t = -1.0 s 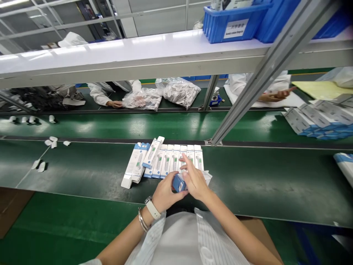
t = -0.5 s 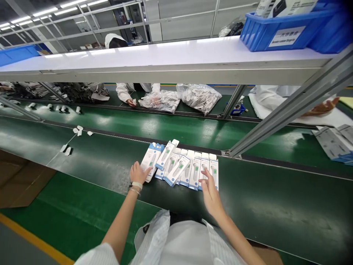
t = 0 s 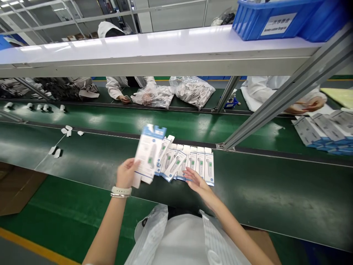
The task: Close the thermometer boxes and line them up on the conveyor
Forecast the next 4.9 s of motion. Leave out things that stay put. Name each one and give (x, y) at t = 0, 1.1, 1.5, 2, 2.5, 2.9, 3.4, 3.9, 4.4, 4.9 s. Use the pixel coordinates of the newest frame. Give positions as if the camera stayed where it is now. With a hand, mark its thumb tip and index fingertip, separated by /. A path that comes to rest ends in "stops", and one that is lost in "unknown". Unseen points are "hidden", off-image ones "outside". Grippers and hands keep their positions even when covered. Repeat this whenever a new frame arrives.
white and blue thermometer box: (149, 154) (215, 177) (215, 187) (218, 186) (221, 190) (218, 189) (208, 181) (196, 173) (189, 159) (186, 160)
left hand: (142, 162)/(142, 162) (200, 197)/(192, 173) (207, 191)/(206, 173) (203, 183)/(206, 174) (206, 188)/(206, 176) (208, 185)/(208, 177) (199, 186)/(192, 175) (176, 175)/(170, 166) (179, 174)/(176, 166) (163, 157)/(157, 150)
right hand: (191, 181)/(187, 167) (210, 174)/(209, 165) (217, 180)/(216, 163) (212, 181)/(224, 159) (218, 180)/(222, 160) (217, 177)/(219, 160) (208, 170)/(210, 156) (195, 173)/(206, 166) (186, 168)/(192, 158) (181, 169)/(193, 161)

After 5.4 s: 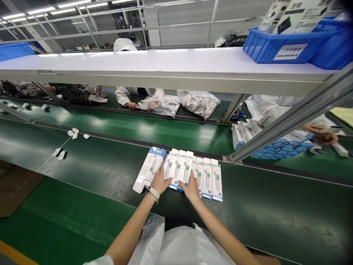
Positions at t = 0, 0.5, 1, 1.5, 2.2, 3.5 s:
white and blue thermometer box: (149, 168) (150, 164) (196, 191) (219, 186) (224, 197) (236, 204)
left hand: (171, 178)/(164, 167) (153, 171)/(143, 161) (194, 203)/(190, 180) (206, 205)/(202, 183) (218, 194)/(221, 183) (229, 201)/(230, 192)
right hand: (181, 181)/(192, 172) (193, 178)/(200, 173) (195, 185)/(194, 172) (222, 184)/(220, 174) (230, 191)/(231, 174) (247, 197)/(238, 176)

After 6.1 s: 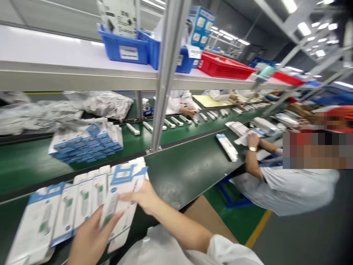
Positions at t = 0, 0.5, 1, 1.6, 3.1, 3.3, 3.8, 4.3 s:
white and blue thermometer box: (122, 202) (134, 196) (120, 213) (110, 225) (124, 188) (122, 190) (121, 184) (121, 184)
white and blue thermometer box: (36, 225) (36, 225) (36, 225) (36, 225) (36, 225) (36, 225) (43, 223) (59, 218)
right hand: (122, 198)/(121, 182) (142, 189)/(137, 181) (137, 196)/(139, 175) (133, 203)/(134, 177) (131, 189)/(140, 176) (129, 190)/(133, 181) (141, 178)/(145, 173) (92, 213)/(88, 189)

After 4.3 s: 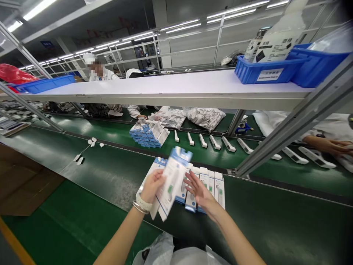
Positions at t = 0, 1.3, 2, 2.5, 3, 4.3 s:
white and blue thermometer box: (173, 180) (232, 205) (234, 215) (245, 228) (245, 228) (220, 193)
left hand: (164, 175)/(165, 172) (210, 211)/(209, 189) (229, 213)/(227, 198) (234, 227)/(234, 221) (241, 222)/(240, 212) (158, 178)/(150, 173)
right hand: (197, 194)/(191, 174) (223, 204)/(223, 195) (237, 207)/(239, 192) (253, 219)/(243, 196) (261, 217)/(244, 200) (227, 200)/(228, 194)

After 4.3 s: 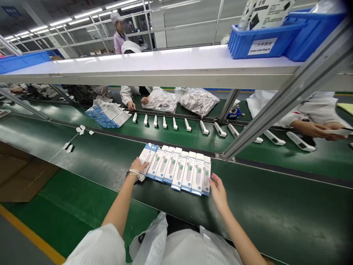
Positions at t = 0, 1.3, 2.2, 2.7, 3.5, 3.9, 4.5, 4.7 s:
white and blue thermometer box: (146, 159) (192, 185) (225, 193) (222, 209) (231, 227) (233, 217) (228, 206) (226, 203)
left hand: (147, 163)/(140, 159) (194, 209)/(196, 179) (206, 203)/(202, 181) (211, 197)/(214, 185) (217, 215)/(217, 197) (219, 206)/(219, 195) (216, 197)/(219, 198) (215, 195)/(217, 197)
right hand: (210, 179)/(212, 174) (187, 195)/(188, 170) (221, 189)/(218, 181) (224, 198)/(220, 178) (234, 204)/(231, 179) (236, 195)/(229, 174) (230, 181)/(215, 173) (227, 179)/(214, 173)

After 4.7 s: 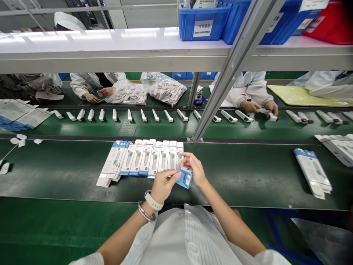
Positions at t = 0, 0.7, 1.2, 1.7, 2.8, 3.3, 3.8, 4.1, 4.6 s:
white and blue thermometer box: (185, 177) (180, 175) (179, 177) (179, 177) (182, 179) (189, 179) (191, 183) (193, 185) (189, 183)
left hand: (181, 174)/(184, 175) (177, 172)/(179, 175) (175, 172)/(177, 174) (175, 173)/(177, 175) (174, 175)/(176, 171) (180, 182)/(177, 182) (177, 185)/(172, 187) (177, 185)/(175, 190) (178, 187)/(180, 187)
right hand: (190, 158)/(181, 155) (185, 154)/(176, 160) (185, 159)/(177, 162) (184, 158)/(177, 163) (185, 164)/(179, 165) (181, 167)/(175, 167) (180, 170)/(176, 168) (180, 172)/(176, 169) (183, 167)/(177, 167)

